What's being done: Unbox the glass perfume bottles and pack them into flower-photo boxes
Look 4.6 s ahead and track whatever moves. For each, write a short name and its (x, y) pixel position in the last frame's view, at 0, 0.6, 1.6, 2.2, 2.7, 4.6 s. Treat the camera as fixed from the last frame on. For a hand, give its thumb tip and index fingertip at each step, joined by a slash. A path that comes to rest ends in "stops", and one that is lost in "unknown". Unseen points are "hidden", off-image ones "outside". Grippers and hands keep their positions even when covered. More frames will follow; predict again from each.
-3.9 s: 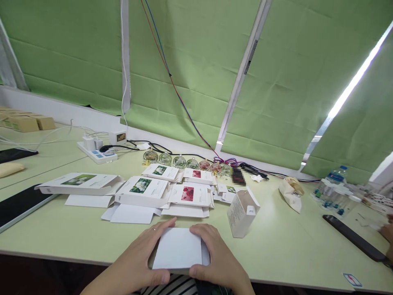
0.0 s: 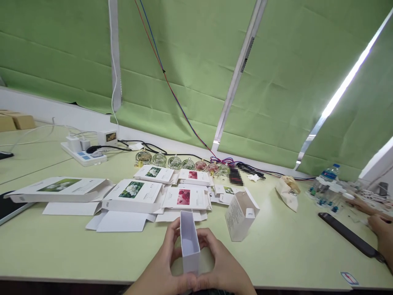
right hand: outside/(192, 235) (191, 294)/(191, 229) (188, 289)/(191, 230) (188, 282)/(192, 227) (188, 288)/(191, 229) (231, 231)/(245, 205)

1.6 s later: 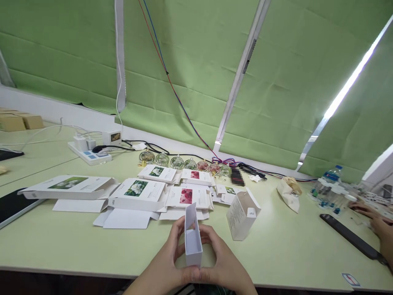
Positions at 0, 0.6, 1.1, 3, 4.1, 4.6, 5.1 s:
white cardboard inner sleeve: (193, 237) (193, 236) (193, 238) (192, 239) (186, 247) hidden hidden
white perfume carton with open top: (243, 215) (243, 215) (243, 215) (236, 212) (212, 229) stops
left hand: (199, 266)/(190, 215) (199, 265)/(191, 215) (201, 268)/(191, 219) (202, 267)/(190, 220) (192, 291)/(193, 218) unknown
right hand: (192, 283)/(194, 228) (191, 276)/(195, 225) (192, 282)/(194, 226) (232, 230)/(247, 205) (199, 264)/(204, 220) unknown

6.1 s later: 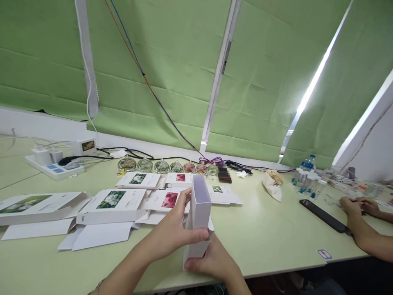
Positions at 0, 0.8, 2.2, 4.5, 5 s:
white cardboard inner sleeve: (200, 211) (202, 213) (190, 227) (194, 202) (197, 211)
white perfume carton with open top: (195, 250) (200, 242) (198, 235) (200, 238) (200, 245)
left hand: (208, 231)/(198, 189) (201, 248)/(195, 192) (199, 257)/(191, 258) (208, 216)/(189, 183) (210, 232)/(190, 186)

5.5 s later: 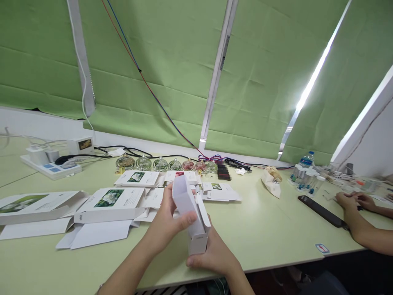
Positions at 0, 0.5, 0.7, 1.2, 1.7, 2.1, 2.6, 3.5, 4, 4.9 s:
white cardboard inner sleeve: (186, 203) (159, 190) (160, 192) (159, 193) (191, 198) (196, 202) (201, 222) (234, 208) (237, 209) (234, 206)
white perfume carton with open top: (199, 231) (197, 227) (198, 226) (198, 226) (198, 236) (198, 239) (203, 230) (237, 217) (235, 217) (233, 214)
left hand: (196, 208)/(183, 183) (158, 176)/(163, 176) (156, 179)/(165, 178) (158, 183)/(160, 177) (203, 205)/(182, 179) (208, 215)/(193, 183) (201, 237)/(206, 229) (159, 253)/(167, 229) (162, 259)/(172, 237) (113, 151)/(113, 145)
right hand: (185, 265)/(195, 208) (185, 266)/(194, 209) (186, 266)/(195, 209) (186, 267)/(195, 208) (184, 266)/(194, 209) (185, 266)/(193, 209) (184, 265)/(194, 207) (234, 224)/(240, 203) (228, 227)/(230, 213) unknown

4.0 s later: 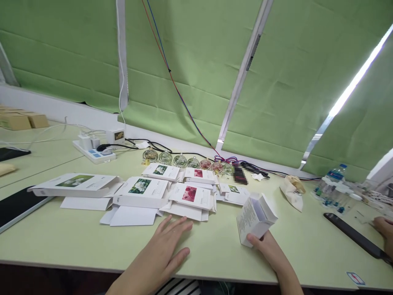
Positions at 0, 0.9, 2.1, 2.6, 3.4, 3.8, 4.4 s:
round glass perfume bottle: (150, 155) hidden hidden hidden (179, 236) stops
left hand: (185, 247)/(194, 228) (143, 142)/(143, 137) (177, 220)/(183, 211) unknown

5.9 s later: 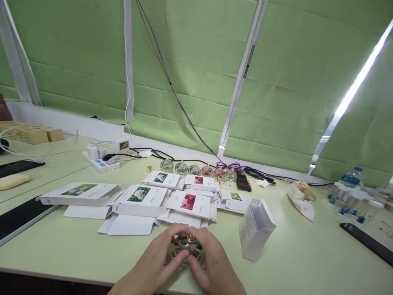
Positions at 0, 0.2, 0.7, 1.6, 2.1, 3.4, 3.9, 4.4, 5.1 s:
small gold bottle collar: (149, 169) (149, 169) (149, 169) (149, 169) (149, 169) (149, 169) (149, 169) (160, 160) (192, 230)
left hand: (182, 250)/(188, 230) (183, 251)/(189, 231) (183, 250)/(187, 232) (184, 250)/(186, 233) (184, 251)/(184, 233) (184, 252)/(185, 234) (159, 157)/(160, 157) (162, 162)/(161, 161) (190, 234)/(199, 232)
right hand: (193, 257)/(188, 231) (192, 258)/(186, 231) (202, 241)/(191, 227) (191, 237)/(188, 233) (193, 236)/(188, 237) (192, 237)/(187, 238) (193, 241)/(186, 237) (192, 240)/(186, 239) (189, 249)/(190, 223)

